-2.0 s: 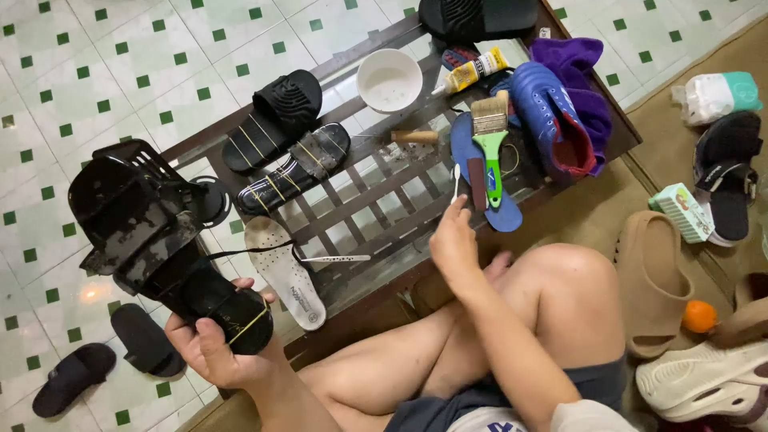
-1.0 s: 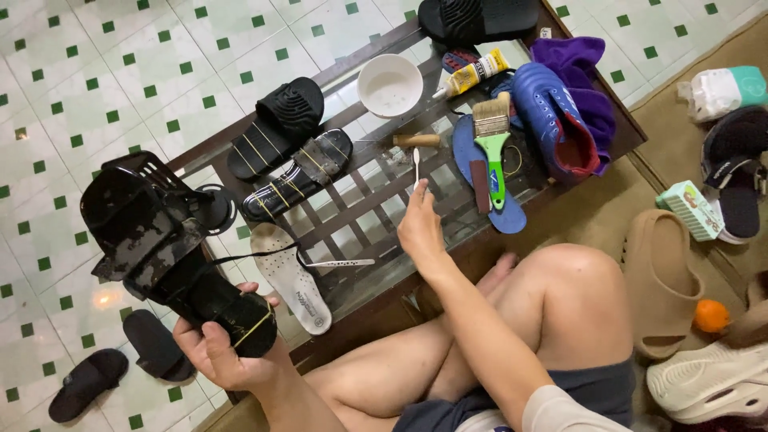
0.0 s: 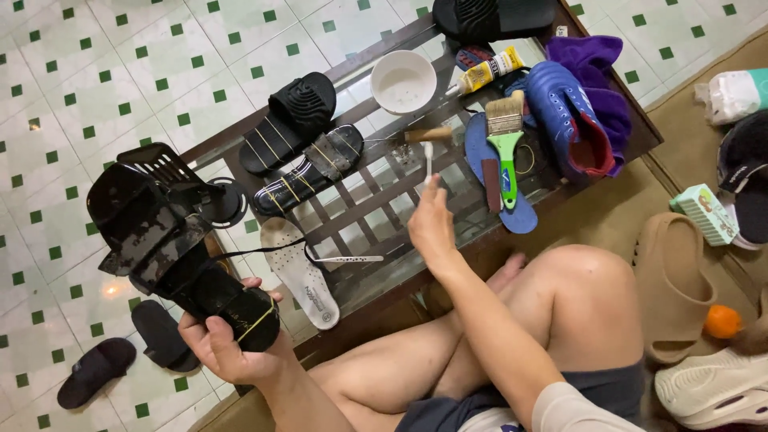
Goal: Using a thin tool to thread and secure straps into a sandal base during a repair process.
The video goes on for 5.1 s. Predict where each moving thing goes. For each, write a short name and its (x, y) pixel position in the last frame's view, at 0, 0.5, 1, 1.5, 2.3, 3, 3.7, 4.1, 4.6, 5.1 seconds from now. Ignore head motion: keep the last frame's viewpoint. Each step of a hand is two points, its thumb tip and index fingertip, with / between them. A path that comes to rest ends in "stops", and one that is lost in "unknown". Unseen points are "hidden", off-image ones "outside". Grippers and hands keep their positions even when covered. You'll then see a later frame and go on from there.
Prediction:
blue and white toothbrush: (428, 175) (431, 188) (432, 199) (423, 191) (390, 226) (353, 216) (393, 192) (386, 233) (402, 224) (448, 185)
right hand: (423, 207)/(436, 172) (421, 223)/(437, 191) (463, 222)/(438, 195) (462, 204)/(430, 187) (429, 233)/(393, 219) (371, 219)/(353, 201) (423, 211)/(397, 182) (407, 239)/(388, 220) (435, 230)/(407, 213) (478, 202)/(455, 183)

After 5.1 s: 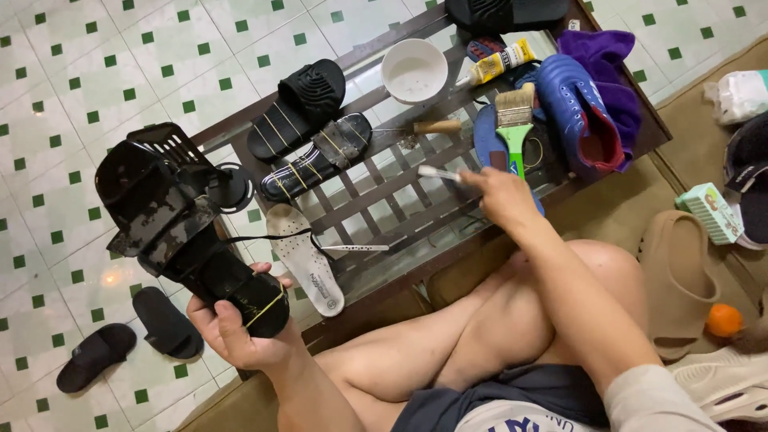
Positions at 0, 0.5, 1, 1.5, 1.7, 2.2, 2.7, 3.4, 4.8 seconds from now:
black sandal with worn grey straps: (190, 248) (191, 246) (251, 223) (258, 211) (256, 210) (259, 211) (260, 208) (289, 200) (239, 209)
blue and white toothbrush: (455, 176) (437, 163) (437, 187) (421, 147) (417, 150) (419, 152) (439, 171) (433, 174) (433, 174)
left hand: (223, 306)/(207, 283) (227, 304)/(211, 279) (262, 276)/(255, 260) (275, 264)/(256, 247) (274, 262)/(257, 245) (278, 263)/(260, 247) (272, 257)/(268, 244) (270, 253)/(291, 234) (228, 264)/(246, 243)
right hand: (485, 195)/(461, 175) (466, 181)/(448, 152) (406, 204)/(401, 175) (432, 174)/(414, 135) (426, 175)/(411, 149) (420, 172)/(426, 164) (407, 184)/(411, 183) (345, 258)/(348, 254) (379, 237)/(388, 239)

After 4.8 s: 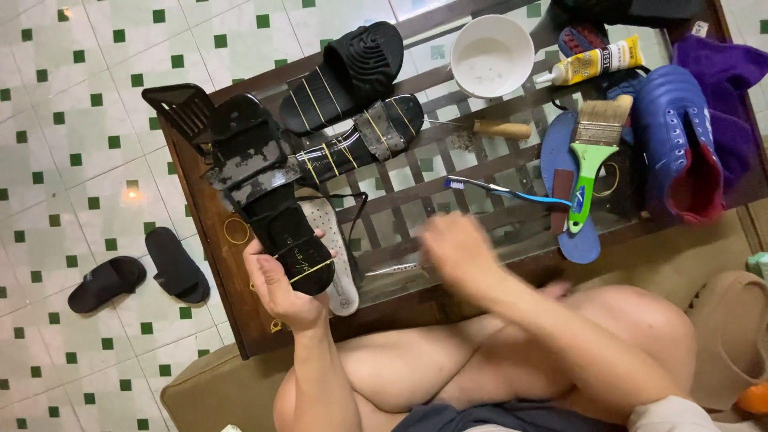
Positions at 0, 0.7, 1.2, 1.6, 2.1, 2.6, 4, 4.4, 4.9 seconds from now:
black sandal with worn grey straps: (269, 194) (267, 192) (268, 192) (313, 187) (406, 201) (449, 205) (396, 192) (407, 202) (386, 196)
blue and white toothbrush: (508, 192) (470, 212) (486, 177) (467, 179) (460, 204) (485, 198) stops
left hand: (251, 258)/(273, 233) (254, 254)/(272, 232) (253, 255)/(273, 233) (295, 249)/(308, 230) (382, 254)/(396, 236) (404, 259)/(426, 244) (370, 256)/(388, 231) (382, 253)/(398, 230) (355, 257)/(372, 225)
right hand: (417, 237)/(426, 240) (480, 222)/(488, 212) (493, 192)/(506, 181) (471, 191)/(484, 184) (457, 204)/(457, 202) (422, 236)/(423, 235) (402, 246)/(403, 225) (407, 239)/(418, 241) (402, 287)/(396, 266)

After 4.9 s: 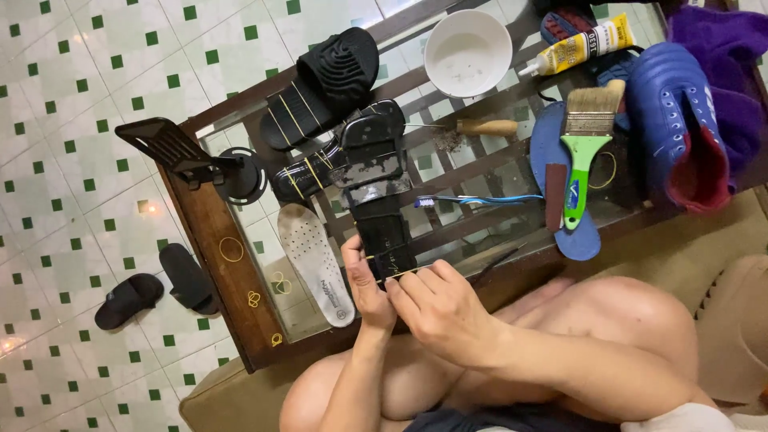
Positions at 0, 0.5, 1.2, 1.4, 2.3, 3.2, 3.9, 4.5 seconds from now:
black sandal with worn grey straps: (379, 202) (396, 210) (409, 209) (406, 208) (348, 202) (392, 208) (402, 213) (402, 212)
metal tweezers: (492, 263) hidden hidden hidden hidden (424, 238) (411, 253) (412, 263)
left hand: (350, 268)/(369, 231) (359, 263)/(387, 237) (372, 263)/(401, 236) (374, 260)/(402, 236) (349, 270)/(334, 238) (403, 275)/(382, 238) (395, 279)/(391, 238) (405, 277)/(394, 236)
right hand: (395, 299)/(387, 278) (410, 245)/(406, 216) (396, 254)/(404, 251) (400, 262)/(413, 259) (394, 269)/(402, 261) (445, 243)/(440, 243) (432, 258)/(417, 244) (425, 270)/(440, 279)

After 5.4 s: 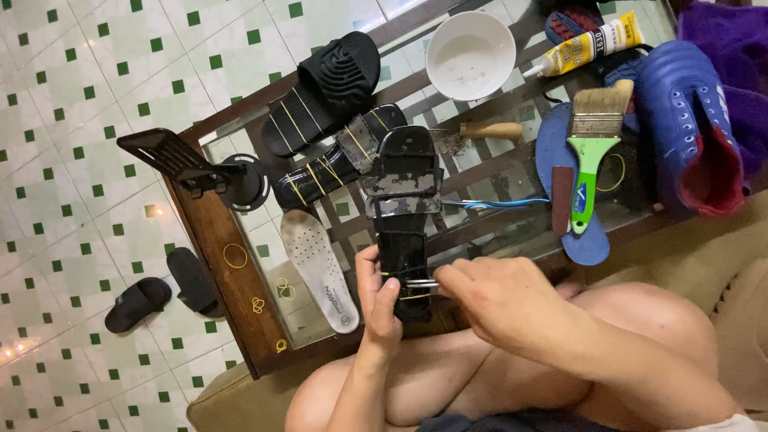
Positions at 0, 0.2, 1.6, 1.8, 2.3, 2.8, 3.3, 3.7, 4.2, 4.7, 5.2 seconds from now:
black sandal with worn grey straps: (403, 221) (403, 221) (403, 221) (413, 220) (418, 217) (419, 216) (414, 228) (413, 229) (414, 232) (407, 228) (404, 226)
metal tweezers: (426, 283) (421, 272) (411, 298) (421, 298) (427, 306) (428, 306) (428, 308) (430, 310) (427, 314) (416, 275) (410, 274)
left hand: (394, 287)/(389, 247) (399, 287)/(394, 249) (399, 284)/(395, 248) (405, 286)/(399, 250) (402, 282)/(402, 257) (408, 281)/(396, 265) (402, 287)/(396, 262) (405, 296)/(396, 271) (404, 293)/(399, 267) stops
right hand: (457, 299)/(451, 285) (441, 272)/(438, 269) (412, 272)/(409, 267) (412, 275)/(415, 270) (417, 284)/(422, 278) (423, 286)/(421, 278) (423, 297)/(420, 287) (415, 297)/(421, 294) (414, 301)/(422, 298) (424, 272)/(432, 265) (420, 271)/(425, 264)

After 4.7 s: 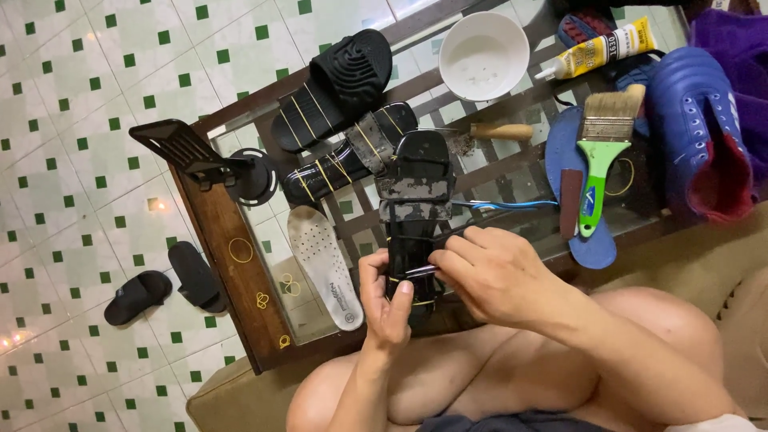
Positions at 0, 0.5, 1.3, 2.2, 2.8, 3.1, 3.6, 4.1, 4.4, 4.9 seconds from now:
metal tweezers: (425, 271) (417, 271) (422, 263) (424, 253) (423, 263) (425, 259) (438, 245) (421, 266) (436, 234) (441, 251)
left hand: (410, 285)/(401, 262) (409, 284)/(400, 261) (418, 282)/(398, 263) (421, 279)/(403, 258) (422, 278)/(397, 258) (424, 276)/(403, 257) (424, 278)/(402, 258) (425, 278)/(403, 256) (434, 279)/(411, 260) (433, 282)/(404, 259)
right hand: (433, 268)/(440, 262) (429, 267)/(433, 260) (435, 262)/(439, 258) (455, 247)/(432, 244) (435, 269)/(441, 266) (447, 251)/(444, 261) (452, 249)/(458, 246) (441, 265)/(438, 262) (459, 233)/(450, 222) (460, 255)/(460, 250)

